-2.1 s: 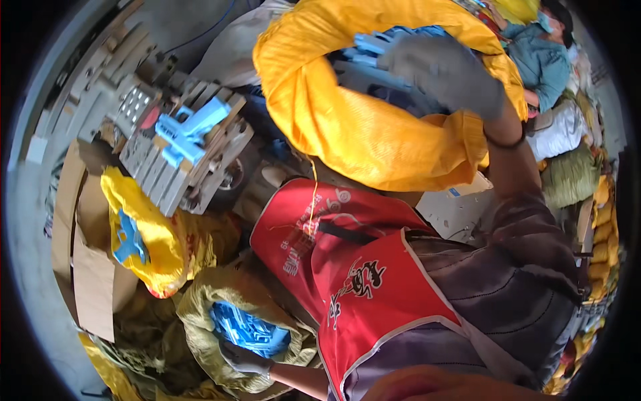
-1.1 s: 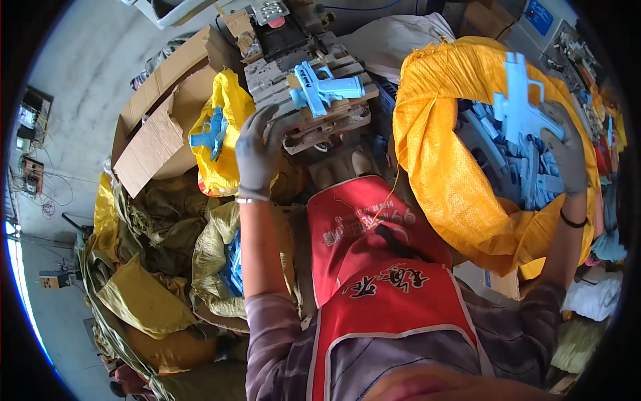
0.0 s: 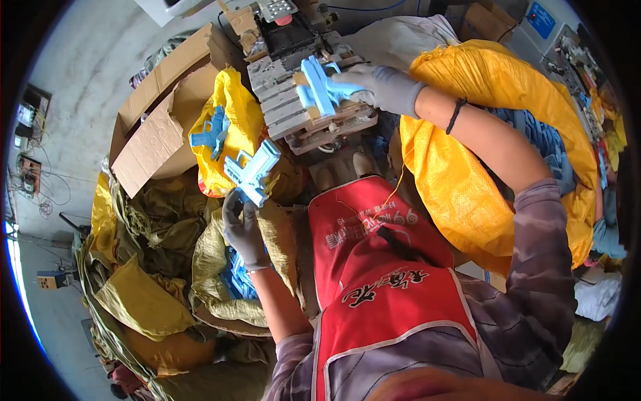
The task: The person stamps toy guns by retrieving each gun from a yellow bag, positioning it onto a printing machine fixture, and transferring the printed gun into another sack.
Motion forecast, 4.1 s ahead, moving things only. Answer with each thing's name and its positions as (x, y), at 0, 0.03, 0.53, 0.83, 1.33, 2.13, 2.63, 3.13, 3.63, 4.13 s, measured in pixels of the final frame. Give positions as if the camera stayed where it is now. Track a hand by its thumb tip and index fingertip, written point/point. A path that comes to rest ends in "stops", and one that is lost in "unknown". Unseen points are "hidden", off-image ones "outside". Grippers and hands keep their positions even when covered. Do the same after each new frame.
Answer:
light blue toy gun: (252, 171) (251, 176) (235, 256) (228, 273) (224, 265) stops
left hand: (248, 199)/(236, 191) (247, 204)/(236, 196) (230, 276)/(217, 272) (233, 261)/(228, 256) (257, 230)/(255, 224) (258, 229)/(255, 223) (300, 218)/(299, 209) (329, 224)/(329, 220) (325, 222)/(326, 220) (324, 222)/(325, 220)
right hand: (354, 93)/(335, 76) (352, 95)/(334, 80) (459, 72)/(444, 55) (517, 101)/(510, 85) (485, 154)/(489, 121) (506, 140)/(515, 113) (509, 137)/(513, 112) (507, 140)/(512, 115) (504, 142)/(509, 115) (508, 147)/(512, 120)

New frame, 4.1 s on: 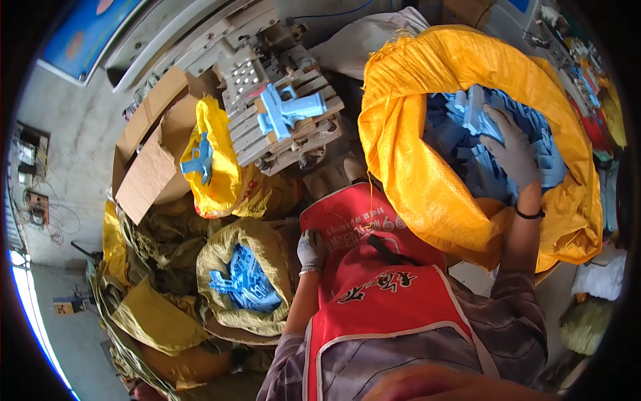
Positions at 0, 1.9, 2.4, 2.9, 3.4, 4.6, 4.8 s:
light blue toy gun: (287, 110) (216, 199) (227, 263) (230, 282) (230, 282) hidden hidden
light blue toy gun: (477, 113) (284, 104) (285, 110) (285, 110) (285, 110) (234, 154) (232, 208)
light blue toy gun: hidden hidden hidden hidden hidden (315, 88) (285, 109)
left hand: (317, 235)/(318, 233) (219, 217)/(211, 212) (223, 279)/(216, 277) (236, 248)/(231, 240) (243, 249)/(241, 244) (235, 180)/(224, 171) (233, 229)/(226, 223)
right hand: (487, 139)/(487, 108) (309, 108)/(287, 94) (354, 85)/(339, 70) (497, 124)/(482, 107) (487, 108)/(479, 83) (345, 100)/(320, 75) (309, 116)/(287, 100)

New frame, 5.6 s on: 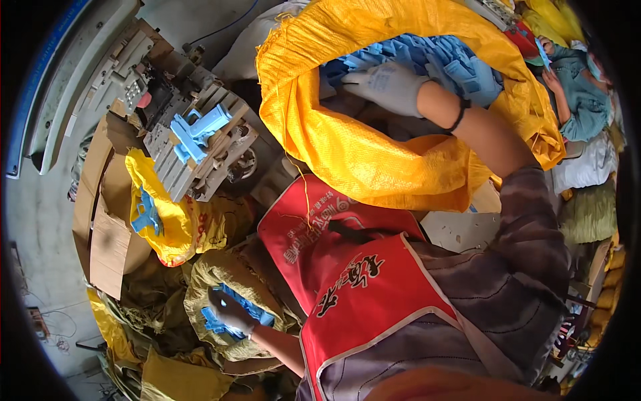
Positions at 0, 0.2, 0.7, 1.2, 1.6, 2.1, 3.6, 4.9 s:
light blue toy gun: (198, 133) (198, 133) (198, 133) (198, 133) (193, 134) (166, 237) (222, 312) hidden
light blue toy gun: hidden hidden (404, 45) (422, 77) (279, 45) (195, 135) (199, 136) (154, 179)
left hand: (216, 294)/(209, 290) (219, 285)/(212, 279) (212, 277)/(208, 272) (188, 233)/(181, 224) (190, 159)/(180, 144) (180, 254)/(171, 254) (238, 297)/(232, 292) (163, 205)/(151, 202)
right hand: (362, 92)/(345, 84) (360, 87)/(349, 73) (421, 31)/(414, 18) (464, 72)/(444, 55) (334, 31)/(316, 23) (223, 116)/(204, 117) (354, 90)/(336, 85) (227, 109)/(201, 103)

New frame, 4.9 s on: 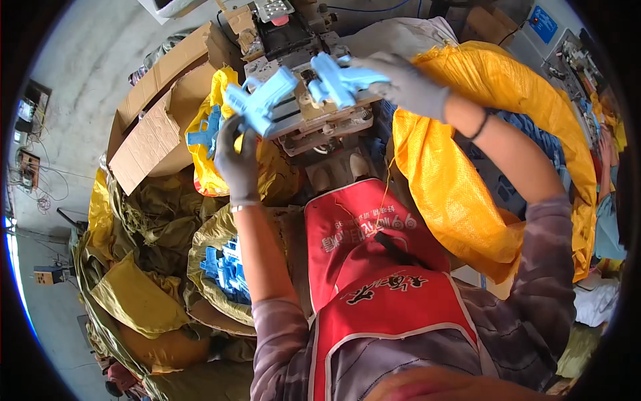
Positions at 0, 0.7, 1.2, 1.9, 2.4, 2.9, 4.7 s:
light blue toy gun: (259, 101) (229, 263) hidden hidden hidden hidden hidden
light blue toy gun: (342, 80) (324, 90) (324, 90) (324, 90) (324, 90) (326, 88) (225, 263)
light blue toy gun: hidden hidden hidden hidden hidden (514, 147) (315, 91)
left hand: (252, 130)/(241, 119) (215, 275)/(208, 269) (246, 240)/(243, 233) (250, 237)/(249, 229) (271, 196)/(271, 186) (293, 110)/(291, 96) (217, 288)/(209, 287)
right hand: (372, 86)/(352, 65) (504, 116)/(498, 103) (494, 125)/(495, 116) (503, 133)/(489, 122) (486, 149)/(469, 123) (541, 141)/(530, 122) (465, 66)/(464, 67)

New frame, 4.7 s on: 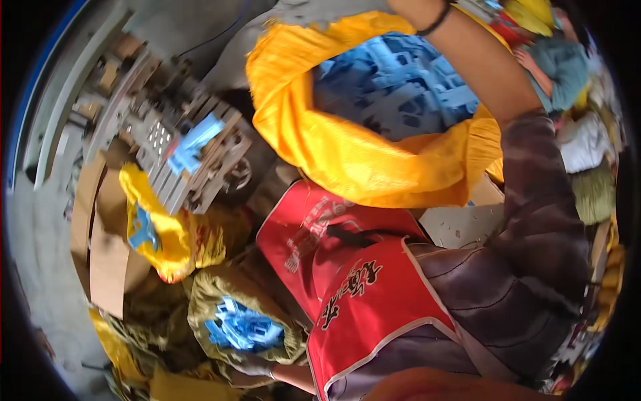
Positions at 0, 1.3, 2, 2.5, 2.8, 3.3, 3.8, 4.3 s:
light blue toy gun: (193, 144) (193, 144) (166, 233) (213, 322) (234, 313) hidden hidden hidden
light blue toy gun: hidden (404, 84) (195, 130) (193, 145) (193, 145) (193, 145) (193, 145) (195, 139)
light blue toy gun: hidden hidden hidden hidden hidden (373, 78) (377, 61) (385, 11)
left hand: (234, 352)/(227, 354) (174, 192)/(163, 182) (176, 262)/(164, 258) (216, 337)/(208, 336) (211, 322)/(204, 320) (213, 304)/(208, 299) (195, 262)/(189, 254) (187, 166)/(175, 151)
right hand: (302, 31)/(305, 32) (436, 91)/(419, 71) (229, 121)/(202, 112) (255, 77)/(233, 65) (405, 82)/(395, 62) (378, 43)/(360, 33) (405, 79)/(383, 51) (412, 43)/(393, 25)

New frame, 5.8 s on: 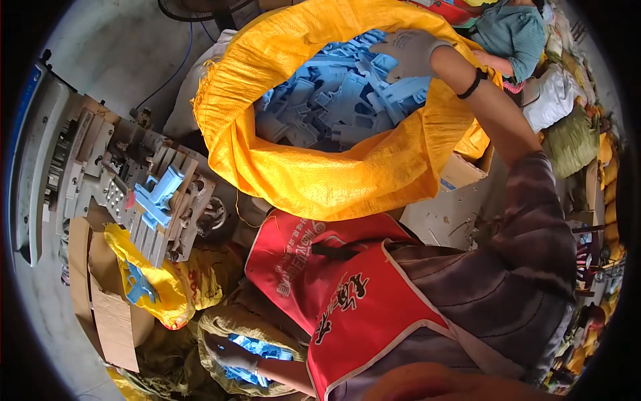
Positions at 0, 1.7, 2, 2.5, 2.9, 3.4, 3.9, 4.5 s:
light blue toy gun: (157, 197) (136, 229) (189, 331) (237, 348) hidden hidden hidden hidden
light blue toy gun: hidden (156, 161) (156, 205) (159, 199) (159, 199) (159, 199) (153, 198) (218, 356)
light blue toy gun: hidden hidden hidden hidden (309, 82) (364, 76) hidden hidden
light blue toy gun: hidden hidden hidden hidden hidden hidden (250, 71) (153, 197)
left hand: (210, 338)/(204, 334) (144, 258)/(131, 255) (203, 348)/(195, 348) (226, 365)/(219, 364) (210, 341)/(203, 338) (178, 301)/(171, 295) (155, 220)/(144, 210) (229, 365)/(224, 365)
right hand: (392, 70)/(374, 46) (196, 134)/(168, 128) (184, 181)/(161, 185) (325, 90)/(311, 76) (343, 88)/(311, 60) (360, 136)/(344, 133) (292, 72)/(269, 59) (176, 181)/(155, 187)

